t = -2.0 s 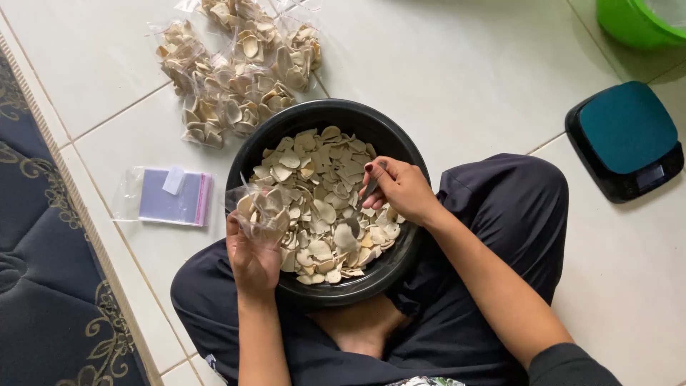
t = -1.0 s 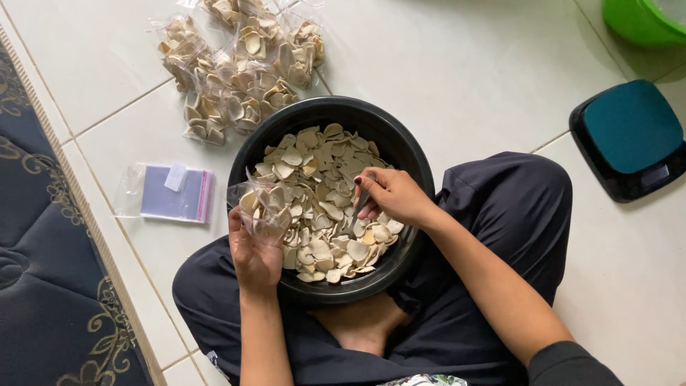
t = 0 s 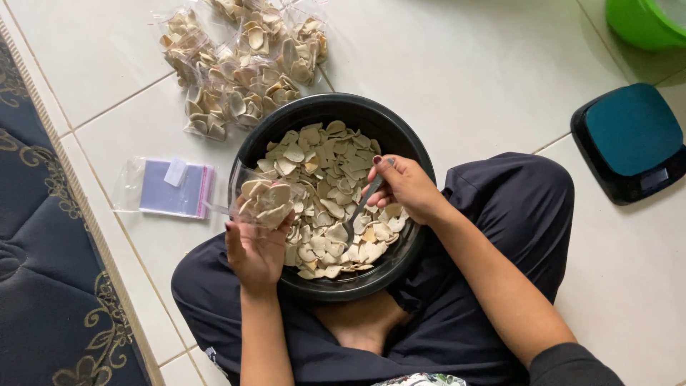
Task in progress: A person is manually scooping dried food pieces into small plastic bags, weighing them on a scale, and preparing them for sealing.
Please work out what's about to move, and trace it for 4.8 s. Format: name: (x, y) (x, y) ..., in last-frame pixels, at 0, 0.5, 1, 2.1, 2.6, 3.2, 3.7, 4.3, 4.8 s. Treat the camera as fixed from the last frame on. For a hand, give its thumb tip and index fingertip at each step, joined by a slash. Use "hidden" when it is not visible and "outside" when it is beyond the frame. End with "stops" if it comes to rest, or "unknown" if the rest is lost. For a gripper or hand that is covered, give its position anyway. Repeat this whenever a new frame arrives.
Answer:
small clear plastic bag of dried chips: (263, 200) (302, 207) (323, 214) (270, 210) (270, 202) (275, 202) stops
metal spoon: (359, 208) (406, 154) (366, 180) (401, 192) (375, 214) (375, 208) (374, 205) (364, 196) (363, 198)
left hand: (222, 221)/(246, 190) (320, 216)/(288, 193) (339, 226)/(316, 196) (294, 211)/(259, 191) (301, 214)/(248, 187) (303, 213)/(254, 186) stops
right hand: (378, 155)/(370, 178) (470, 114)/(448, 129) (434, 139)/(409, 154) (400, 140)/(399, 166) (372, 169)/(373, 192) (371, 172)/(372, 191) (373, 168)/(373, 186) (363, 170)/(363, 186) (374, 157)/(371, 179)

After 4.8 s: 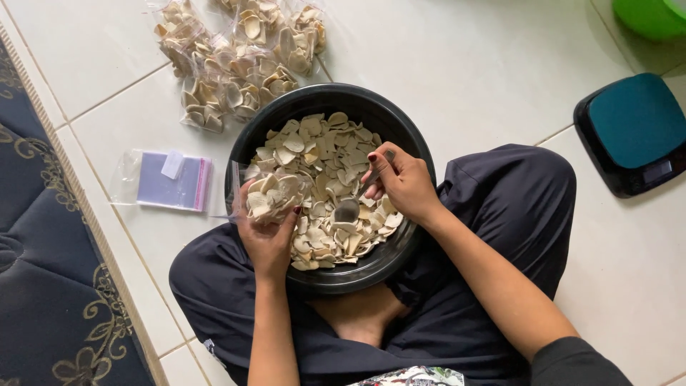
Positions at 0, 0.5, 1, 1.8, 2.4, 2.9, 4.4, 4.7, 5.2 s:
small clear plastic bag of dried chips: (272, 196) (272, 197) (272, 202) (300, 207) (297, 208) (292, 199) (325, 196) (313, 199) (316, 193)
metal spoon: (360, 192) (356, 200) (366, 196) (373, 168) (388, 163) (371, 207) hidden (371, 231) (371, 231)
left hand: (299, 206)/(249, 179) (298, 208)/(247, 180) (304, 210)/(249, 184) (324, 211)/(282, 177) (312, 206)/(289, 182) (306, 205)/(269, 178) (320, 224)/(308, 196) (308, 218)/(292, 193) (314, 220)/(290, 186)
right hand: (371, 150)/(368, 173) (361, 163)/(360, 184) (379, 147)/(375, 171) (451, 120)/(422, 141) (424, 143)/(411, 158) (382, 241)/(379, 220) (329, 182)/(316, 165) (341, 216)/(327, 193) (351, 196)/(352, 181)

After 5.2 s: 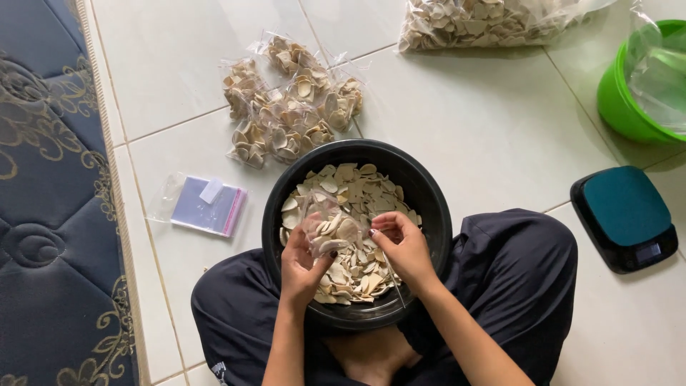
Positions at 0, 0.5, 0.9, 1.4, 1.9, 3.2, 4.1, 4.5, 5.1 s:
small clear plastic bag of dried chips: (333, 228) (327, 230) (355, 214) (558, 178) (666, 209) (657, 206) (657, 206) (653, 199) (545, 157)
left hand: (340, 251)/(321, 218) (347, 254)/(319, 219) (321, 248)/(301, 217) (309, 250)/(304, 226) (293, 253)/(290, 228) (281, 263)/(286, 234) (289, 260)/(290, 232) (300, 257)/(296, 229) (317, 256)/(314, 225)
right hand: (371, 234)/(373, 221) (341, 247)/(342, 241) (380, 227)/(378, 224) (609, 199)/(613, 193) outside (685, 328)/(671, 333) (679, 312)/(674, 316) (655, 208)/(682, 178) (558, 168)/(564, 162)

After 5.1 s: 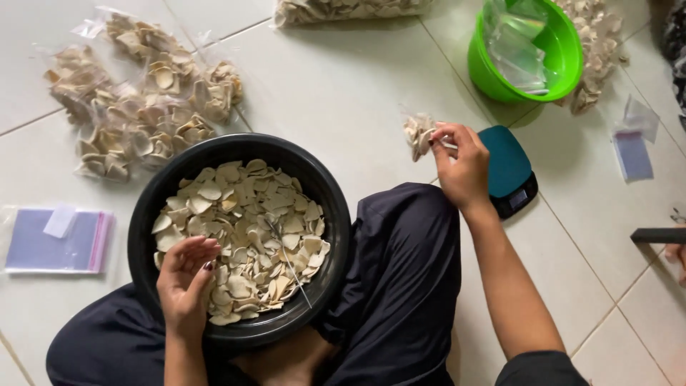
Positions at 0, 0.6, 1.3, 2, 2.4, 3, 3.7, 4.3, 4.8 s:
small clear plastic bag of dried chips: (421, 134) (218, 251) (203, 247) stops
metal spoon: (287, 261) (285, 250) (282, 238) (285, 240) (278, 245) (285, 242) (279, 219) (278, 219) (280, 225)
left hand: (209, 274)/(199, 240) (237, 267)/(197, 235) (217, 263)/(182, 246) (213, 265)/(175, 246) (215, 267)/(176, 245) (211, 268)/(173, 245) (221, 263)/(172, 238) stops
right hand: (432, 144)/(435, 138) (224, 281)/(222, 257) (319, 236)/(317, 235) (321, 234)/(317, 234) (309, 247)/(296, 241) (319, 241)/(297, 239) (335, 221)/(304, 218) (305, 224)/(296, 222) (311, 228)/(300, 226)

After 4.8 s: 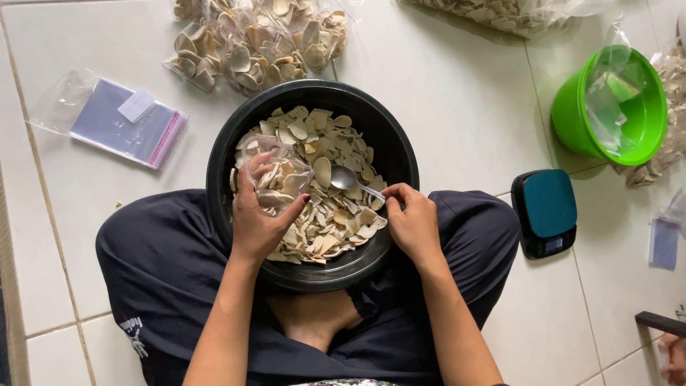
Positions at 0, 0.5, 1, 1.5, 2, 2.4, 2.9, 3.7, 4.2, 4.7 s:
small clear plastic bag of dried chips: (277, 179) (277, 179) (281, 182) (277, 179) (276, 180) (275, 180) (277, 179) (292, 184) (293, 183) (307, 185)
metal spoon: (362, 187) (353, 187) (372, 182) (366, 191) (352, 187) (354, 193) (380, 183) (362, 190) (341, 207) (368, 220)
left hand: (310, 198)/(268, 157) (310, 198)/(270, 157) (311, 198)/(275, 155) (307, 194)/(271, 156) (305, 194)/(270, 154) (307, 194)/(269, 154) (307, 197)/(272, 158) (318, 200)/(292, 167) (315, 202)/(295, 170) (316, 218)/(309, 165)
right hand: (392, 202)/(381, 195) (380, 202)/(370, 196) (405, 199)/(397, 192) (394, 205)/(383, 200) (378, 205)/(367, 197) (384, 205)/(374, 199) (414, 198)/(404, 192) (397, 211)/(383, 200) (342, 222)/(346, 203) (336, 214)/(340, 208)

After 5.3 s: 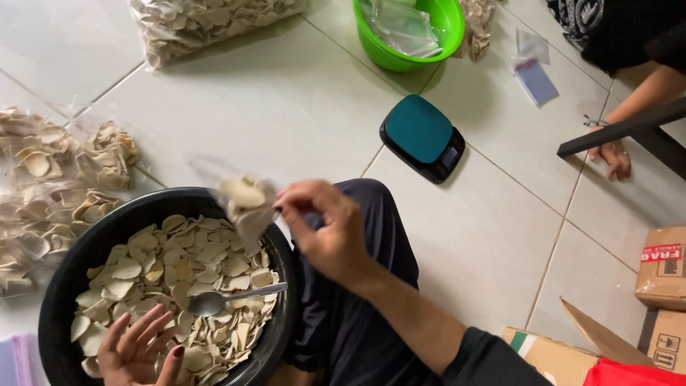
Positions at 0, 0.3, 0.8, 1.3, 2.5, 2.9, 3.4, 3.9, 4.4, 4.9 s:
small clear plastic bag of dried chips: (245, 206) (377, 114) (425, 124) (418, 126) (414, 133) (402, 141) (274, 184) (141, 357) (107, 366) outside
left hand: (177, 355)/(128, 319) (166, 359)/(121, 326) (145, 366)/(114, 332) (141, 370)/(104, 337) (161, 358)/(114, 330) (181, 358)/(134, 331) (185, 348)/(137, 323) (197, 348)/(131, 326) (152, 345)/(94, 356) outside
right hand: (279, 208)/(280, 205) (400, 121)/(403, 122) (445, 121)/(444, 121) (450, 124)/(451, 124) (425, 148)/(431, 121) (410, 145)/(410, 145) (298, 189)/(295, 186) (175, 357)/(165, 354) (229, 237)/(244, 203) (230, 233)/(240, 209)

